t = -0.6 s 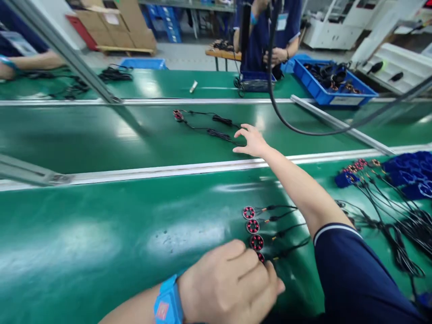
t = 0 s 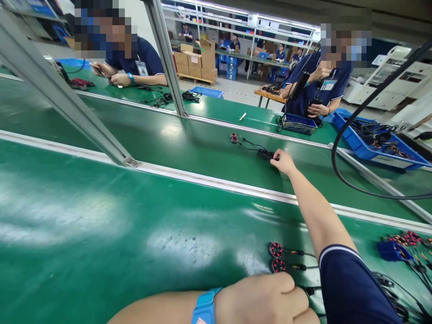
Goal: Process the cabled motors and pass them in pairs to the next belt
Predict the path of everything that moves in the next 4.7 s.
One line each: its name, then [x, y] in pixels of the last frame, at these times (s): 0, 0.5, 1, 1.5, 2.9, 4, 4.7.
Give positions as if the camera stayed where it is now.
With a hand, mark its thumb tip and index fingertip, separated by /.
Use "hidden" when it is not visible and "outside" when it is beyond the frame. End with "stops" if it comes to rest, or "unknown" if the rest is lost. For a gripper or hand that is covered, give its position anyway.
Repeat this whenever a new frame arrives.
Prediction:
red motor with black cable: [234, 136] [254, 150] [296, 182] [303, 185] [281, 207] stops
red motor with black cable: [234, 140] [258, 155] [301, 189] [305, 191] [288, 233] [284, 227] [280, 229]
left hand: [317, 322]/[297, 320] outside/[296, 318] [283, 192]/[283, 183] [293, 191]/[290, 190] [283, 239]/[281, 229] [279, 233]/[282, 218] [281, 235]/[286, 230]
right hand: [272, 161]/[274, 159] [296, 178]/[301, 176] [362, 235]/[370, 231] [352, 244]/[354, 237] [393, 264]/[383, 269] [292, 230]/[289, 231] [293, 232]/[284, 222]

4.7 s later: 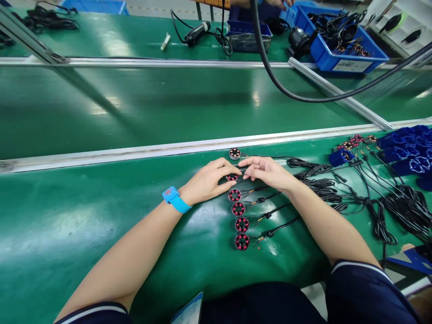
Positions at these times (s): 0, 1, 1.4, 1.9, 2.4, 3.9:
red motor with black cable: [235, 154] [231, 155] [233, 160] [227, 165] [230, 169] [231, 174]
left hand: [235, 182]/[241, 175] [232, 161]/[238, 144] [234, 164]/[242, 148] [231, 170]/[236, 166] [233, 180]/[229, 172] [237, 181]/[234, 180]
right hand: [247, 175]/[240, 168] [251, 161]/[240, 152] [247, 158]/[243, 158] [243, 161]/[236, 156] [296, 163]/[293, 156] [316, 173]/[320, 174]

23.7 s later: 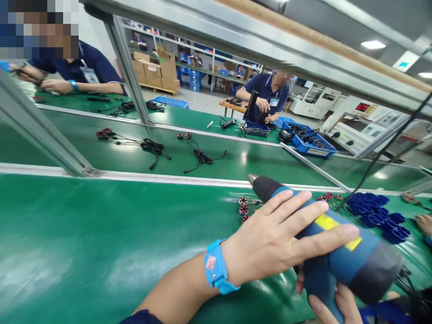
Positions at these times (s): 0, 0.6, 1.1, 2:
red motor with black cable: hidden [254, 232] [248, 230] [243, 228]
red motor with black cable: hidden hidden [281, 247] [235, 247]
blue and black heat gun: [327, 243] [356, 18] hidden hidden
left hand: [308, 243]/[347, 237] [338, 304]/outside [278, 209]/[290, 195] [248, 250]/[253, 225]

